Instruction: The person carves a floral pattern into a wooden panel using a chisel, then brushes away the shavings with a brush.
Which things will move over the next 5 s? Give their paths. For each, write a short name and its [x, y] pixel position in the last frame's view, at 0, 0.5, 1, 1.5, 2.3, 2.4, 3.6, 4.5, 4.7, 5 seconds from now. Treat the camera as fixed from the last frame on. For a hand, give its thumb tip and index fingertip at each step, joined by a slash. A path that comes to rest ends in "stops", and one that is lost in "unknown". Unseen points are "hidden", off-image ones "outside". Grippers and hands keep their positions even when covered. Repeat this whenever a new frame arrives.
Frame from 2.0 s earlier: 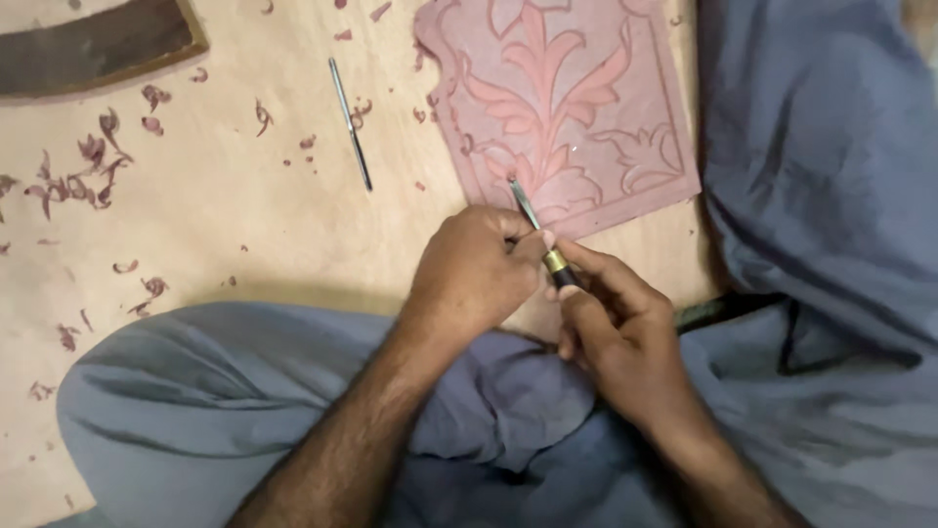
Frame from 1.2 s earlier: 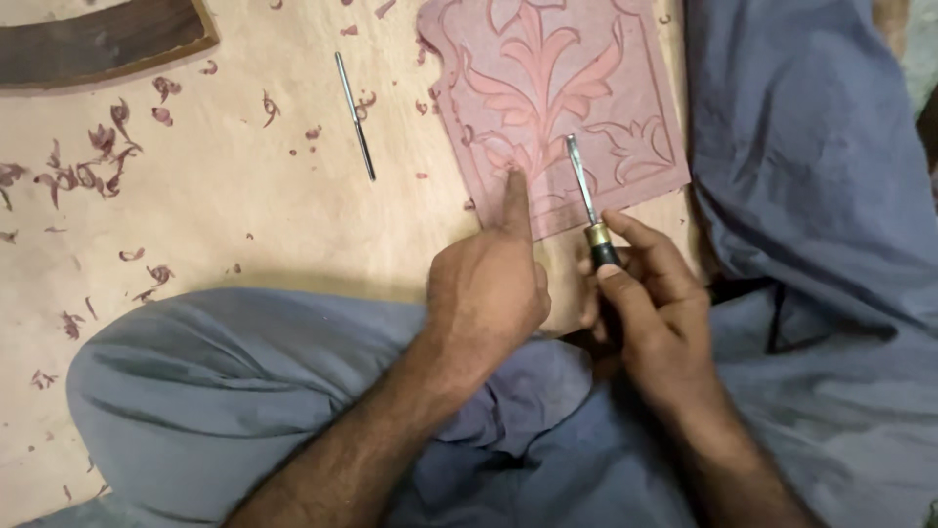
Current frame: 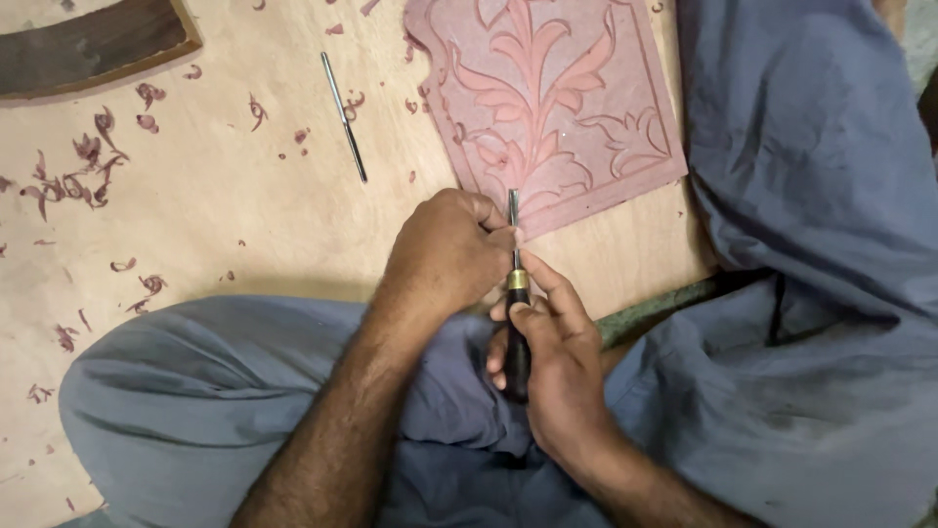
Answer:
chisel with black handle and brass ferrule: [517, 279] [522, 262] [574, 235] [525, 270] [529, 257] [531, 263] [551, 261] [528, 254] stops
left hand: [508, 238]/[507, 243] [517, 219]/[506, 236] [498, 225]/[496, 172] [517, 237]/[512, 261] [511, 228]/[513, 248] [518, 230]/[512, 256] [514, 231]/[506, 235] [511, 228]/[521, 251] [515, 232]/[519, 266] [511, 233]/[516, 268]
right hand: [522, 309]/[517, 254] [531, 291]/[521, 240] [586, 271]/[571, 214] [537, 300]/[522, 254] [541, 287]/[521, 233] [544, 294]/[526, 242] [566, 292]/[549, 238] [545, 281]/[523, 236] stops

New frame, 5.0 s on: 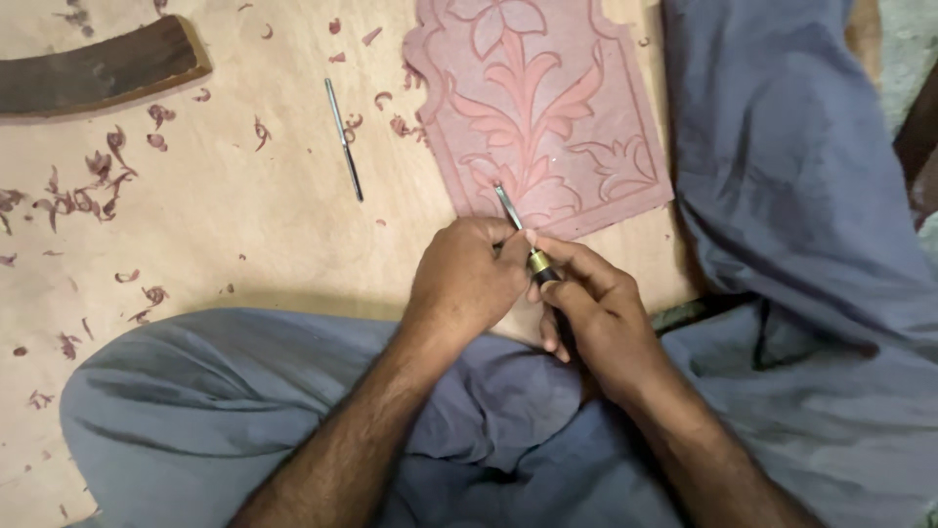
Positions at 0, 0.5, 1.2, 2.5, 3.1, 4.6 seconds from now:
chisel with black handle and brass ferrule: [538, 261] [552, 257] [549, 273] [545, 250] [579, 234] [561, 233]
left hand: [523, 241]/[527, 275] [509, 226]/[509, 197] [517, 242]/[509, 256] [528, 222]/[529, 240] [509, 258]/[484, 165] [535, 209]/[539, 221]
right hand: [551, 289]/[530, 242] [566, 289]/[542, 241] [558, 295]/[543, 248] [556, 269]/[537, 229] [589, 264]/[576, 212] [581, 252]/[551, 212]

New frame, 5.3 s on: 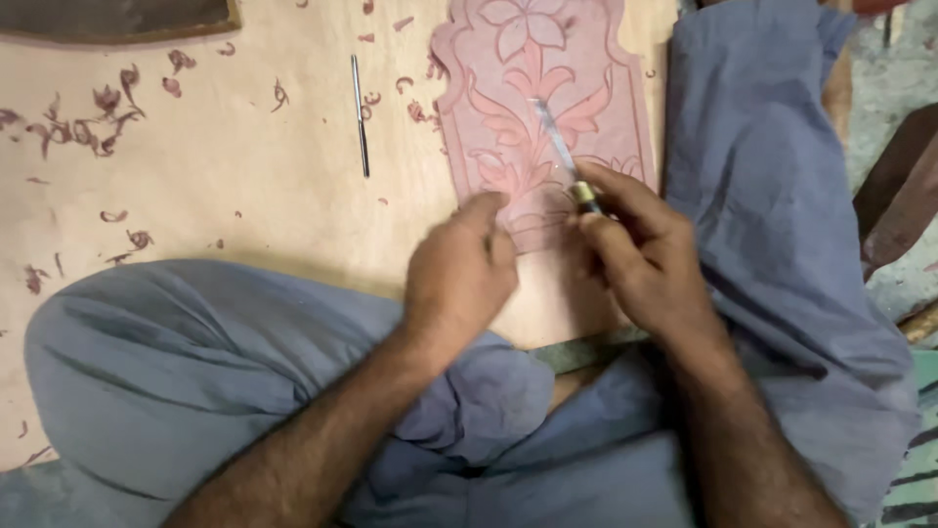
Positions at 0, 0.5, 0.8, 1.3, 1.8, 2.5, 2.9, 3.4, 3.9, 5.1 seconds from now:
chisel with black handle and brass ferrule: [582, 194] [555, 252] [530, 274] [523, 252] [526, 273] [531, 252] [535, 238] [545, 162] [538, 262] [515, 249]
left hand: [503, 224]/[506, 188] [513, 236]/[504, 233] [518, 242]/[516, 259] [505, 225]/[501, 236] [512, 235]/[508, 245] [514, 220]/[515, 236] [511, 211]/[515, 234] [500, 226]/[498, 191] [479, 214]/[455, 173] [494, 220]/[498, 243]
right hand: [590, 220]/[579, 166] [564, 275]/[555, 235] [541, 297]/[525, 254] [535, 274]/[513, 233] [533, 303]/[524, 255] [544, 272]/[526, 228] [558, 256]/[529, 224] [553, 192]/[548, 137] [552, 285]/[534, 242] [528, 268]/[499, 227]

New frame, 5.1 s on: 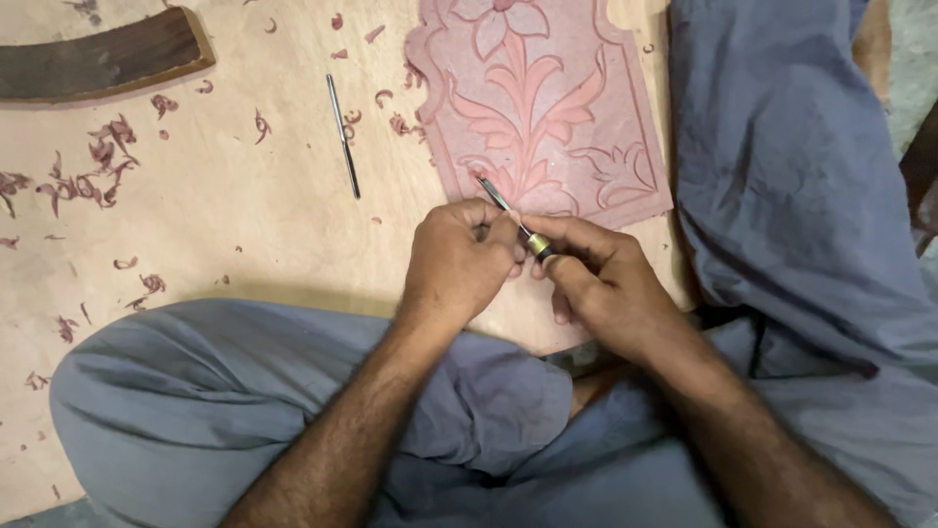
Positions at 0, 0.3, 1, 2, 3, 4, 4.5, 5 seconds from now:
chisel with black handle and brass ferrule: [538, 245] [538, 244] [551, 260] [551, 252] [546, 247] [555, 266] [558, 264] [548, 257]
left hand: [512, 217]/[520, 240] [512, 222]/[522, 243] [521, 225]/[524, 247] [516, 291]/[523, 216] [525, 294]/[519, 214] [526, 247]/[530, 255] [527, 242]/[533, 258] [522, 232]/[534, 245]
right hand: [553, 265]/[520, 223] [557, 266]/[528, 230] [566, 283]/[536, 242] [565, 277]/[549, 232] [548, 267]/[529, 227] [567, 290]/[549, 247] [568, 282]/[542, 248] [560, 282]/[535, 248]

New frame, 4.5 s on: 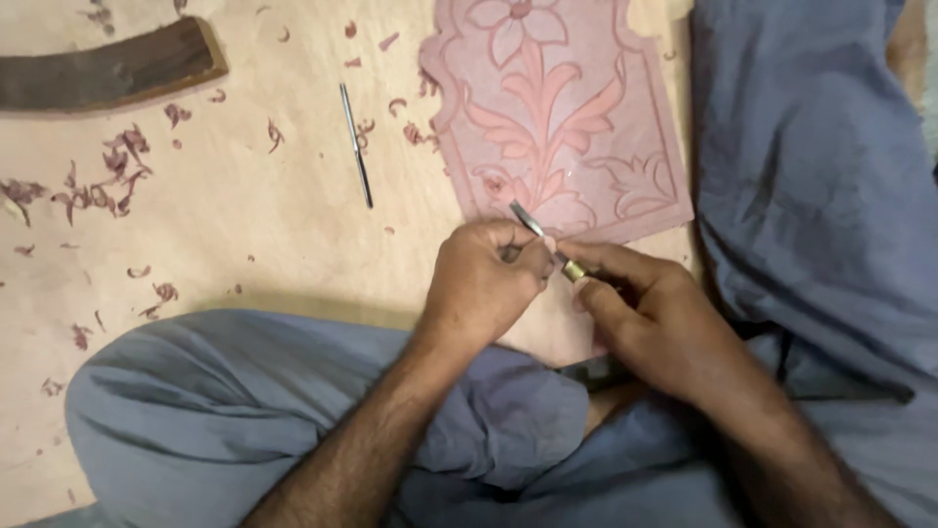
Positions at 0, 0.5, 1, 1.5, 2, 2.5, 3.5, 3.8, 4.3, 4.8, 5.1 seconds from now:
chisel with black handle and brass ferrule: [573, 270] [563, 262] [562, 261] [588, 253] [621, 229] [599, 249] [562, 277] [562, 267] [556, 272] [582, 236] [592, 215]
left hand: [541, 247]/[547, 262] [537, 236]/[549, 250] [536, 236]/[545, 253] [506, 215]/[502, 202] [479, 205]/[475, 156] [541, 254]/[539, 242] [533, 229]/[436, 94] [529, 222]/[434, 96] [532, 229]/[438, 99] [529, 204]/[438, 96] [528, 196]/[437, 96]
right hand: [583, 289]/[557, 253] [575, 288]/[549, 252] [572, 281]/[550, 242] [594, 283]/[579, 237] [620, 249]/[616, 216] [596, 268]/[588, 237] [557, 297]/[559, 250] [555, 281]/[551, 232] [552, 293]/[555, 244] [590, 249]/[558, 210] [601, 236]/[562, 200]

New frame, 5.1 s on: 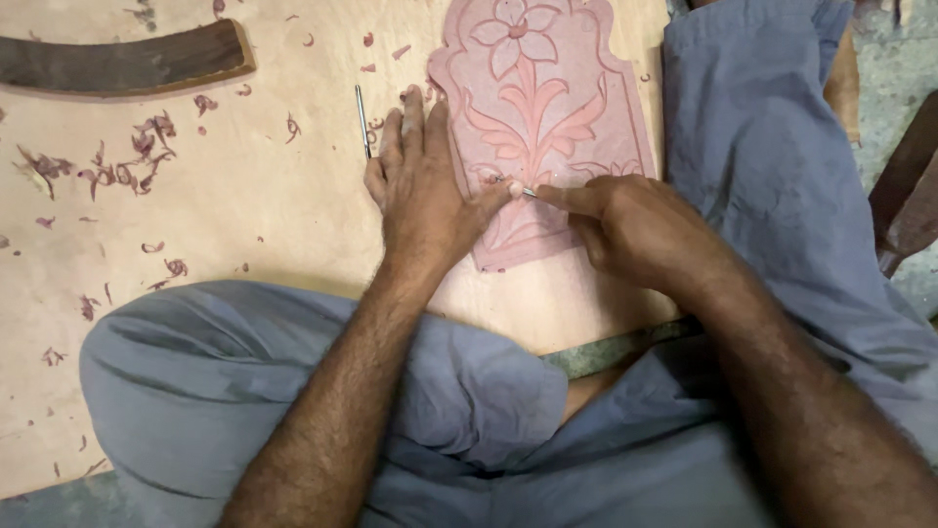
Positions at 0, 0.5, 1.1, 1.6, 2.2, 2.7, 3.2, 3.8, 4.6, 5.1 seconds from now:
chisel with black handle and brass ferrule: [569, 208] [580, 155] [542, 256] [546, 245] [576, 195] [545, 253] [542, 247] [566, 195] [539, 259] [550, 240]
left hand: [513, 192]/[434, 101] [495, 194]/[434, 102] [523, 214]/[442, 94] [527, 209]/[441, 93] [518, 186]/[439, 98] [528, 218]/[443, 98] [529, 214]/[444, 98] [517, 187]/[434, 101] [527, 221]/[442, 101] [525, 208]/[439, 100]
right hand: [577, 226]/[542, 194] [586, 180]/[574, 120] [539, 270]/[537, 228] [547, 257]/[543, 219] [573, 212]/[557, 181] [540, 266]/[540, 226] [540, 256]/[536, 218] [564, 209]/[544, 180] [531, 267]/[534, 221] [555, 249]/[536, 209]

